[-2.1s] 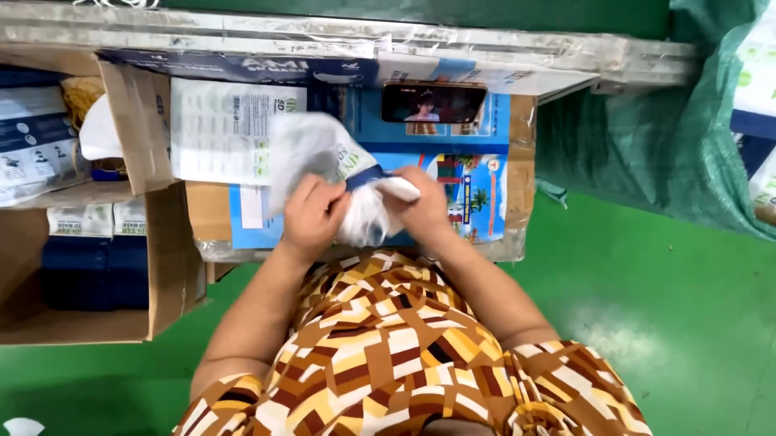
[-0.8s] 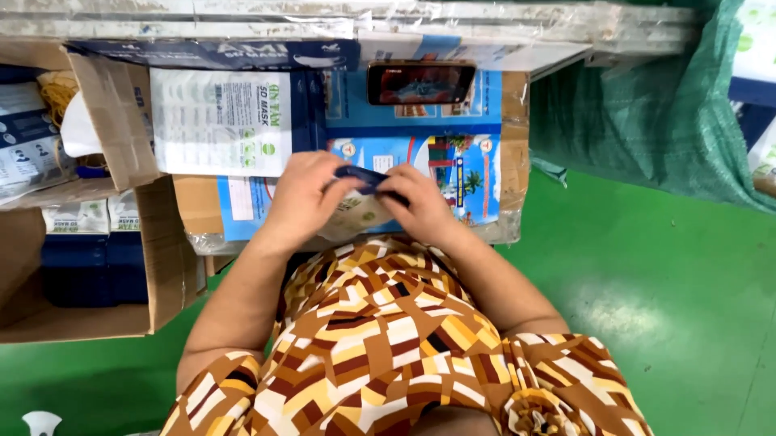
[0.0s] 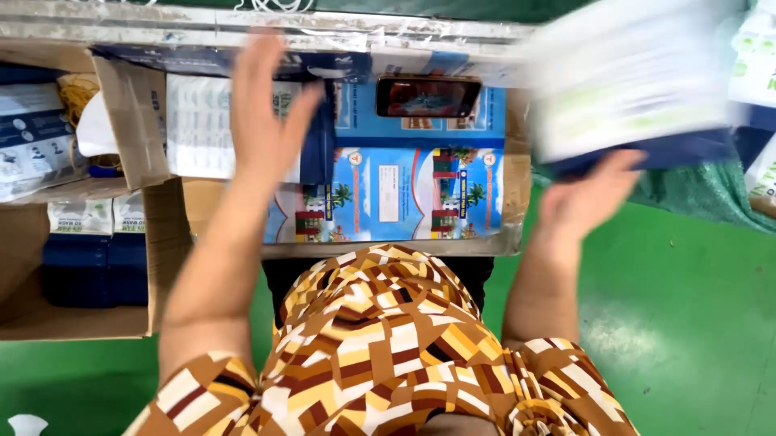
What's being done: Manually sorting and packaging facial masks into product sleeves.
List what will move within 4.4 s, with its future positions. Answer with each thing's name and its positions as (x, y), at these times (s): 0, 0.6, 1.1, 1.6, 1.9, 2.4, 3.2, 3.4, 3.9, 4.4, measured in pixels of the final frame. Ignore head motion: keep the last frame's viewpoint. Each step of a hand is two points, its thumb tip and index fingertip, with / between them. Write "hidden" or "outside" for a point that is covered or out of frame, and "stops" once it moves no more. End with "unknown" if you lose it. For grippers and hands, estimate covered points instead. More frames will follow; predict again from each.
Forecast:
white and navy mask sleeve: (630, 91) (746, 75) stops
stack of white masks: (279, 5) (259, 3) (391, 181) (398, 186) (393, 187) (391, 193) (544, 281) (432, 171) (397, 193) (392, 190)
white and navy mask sleeve: (218, 128) (218, 128) (218, 128) (218, 128) (218, 128) (218, 128) (218, 128) (218, 128) (192, 130) (211, 132)
left hand: (324, 96)/(295, 48) (298, 11)/outside (371, 202)/(350, 137) (379, 198)/(385, 159) (380, 198)/(388, 142) (381, 196)/(397, 156) (299, 149)/(297, 130) (299, 144)/(294, 129) (311, 143)/(301, 127) (314, 132)/(300, 118)
right hand: (571, 137)/(576, 128) (481, 174)/(475, 168) (402, 193)/(406, 168) (389, 204)/(411, 161) (383, 206)/(395, 166) (382, 213)/(390, 171) (439, 216)/(428, 204) (431, 186)/(432, 173) (413, 211)/(398, 183) (409, 213)/(391, 183)

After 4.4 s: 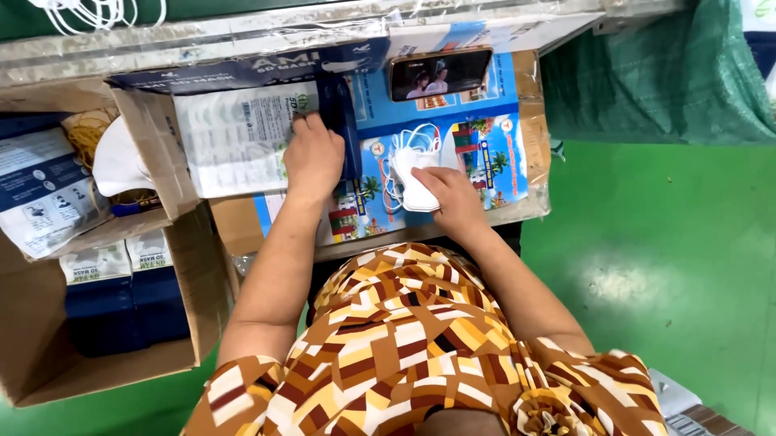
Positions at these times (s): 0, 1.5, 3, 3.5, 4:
stack of white masks: (418, 177) (399, 165) hidden hidden hidden
white and navy mask sleeve: (257, 137) (343, 154) outside outside outside
stack of white masks: hidden outside outside outside (415, 171)
left hand: (332, 132)/(316, 121) (378, 169)/(370, 164) unknown
right hand: (437, 198)/(415, 170) (391, 194)/(389, 191) (609, 93)/(608, 75) (490, 139)/(490, 116) (413, 190)/(420, 149)

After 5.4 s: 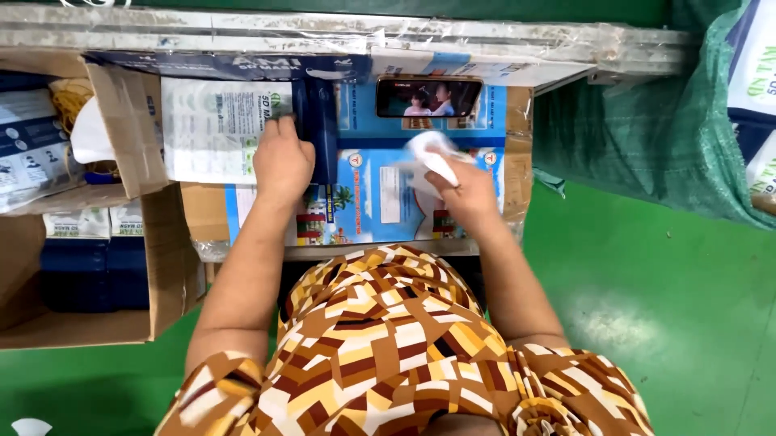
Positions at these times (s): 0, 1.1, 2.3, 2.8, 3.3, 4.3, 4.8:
stack of white masks: (433, 157) (392, 180) hidden hidden hidden hidden hidden
white and navy mask sleeve: (240, 130) (359, 197) (376, 217) (711, 76) (758, 72) stops
stack of white masks: hidden outside outside outside outside (397, 178) (556, 286)
left hand: (302, 137)/(294, 115) (364, 172)/(354, 155) (379, 199)/(375, 192) unknown
right hand: (430, 183)/(426, 160) (382, 208)/(375, 197) (391, 198)/(388, 190) (592, 145)/(592, 125) (492, 158)/(486, 146) (387, 200)/(399, 156) (435, 192)/(429, 176)

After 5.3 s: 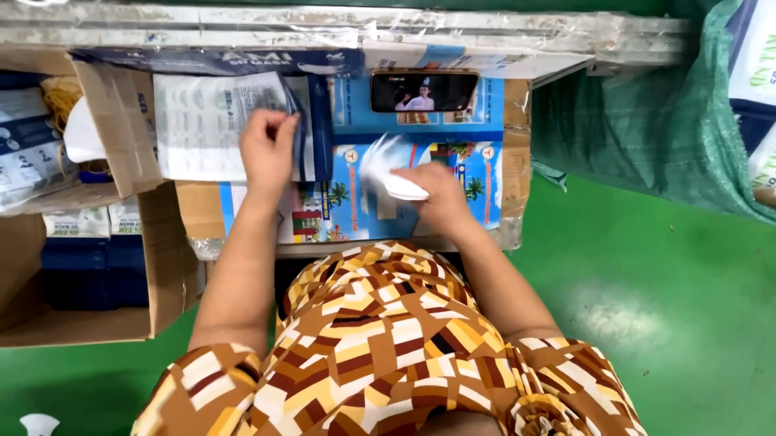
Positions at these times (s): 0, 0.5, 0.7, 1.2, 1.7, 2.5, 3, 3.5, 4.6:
white and navy mask sleeve: (233, 126) (315, 155) (361, 190) (357, 205) (376, 216) (761, 63) stops
stack of white masks: hidden hidden outside outside outside (336, 116) (414, 161) (400, 180) (408, 172)
left hand: (301, 126)/(293, 127) (372, 180)/(364, 180) (371, 171)/(363, 156) (373, 174)/(367, 176) (375, 197)/(372, 188) unknown
right hand: (404, 192)/(398, 170) (389, 176)/(393, 164) (378, 200)/(375, 182) (376, 222)/(377, 218) (384, 192)/(382, 185) (560, 141)/(550, 126) (416, 178)/(426, 143) (391, 198)/(400, 157) (421, 188)/(422, 162)

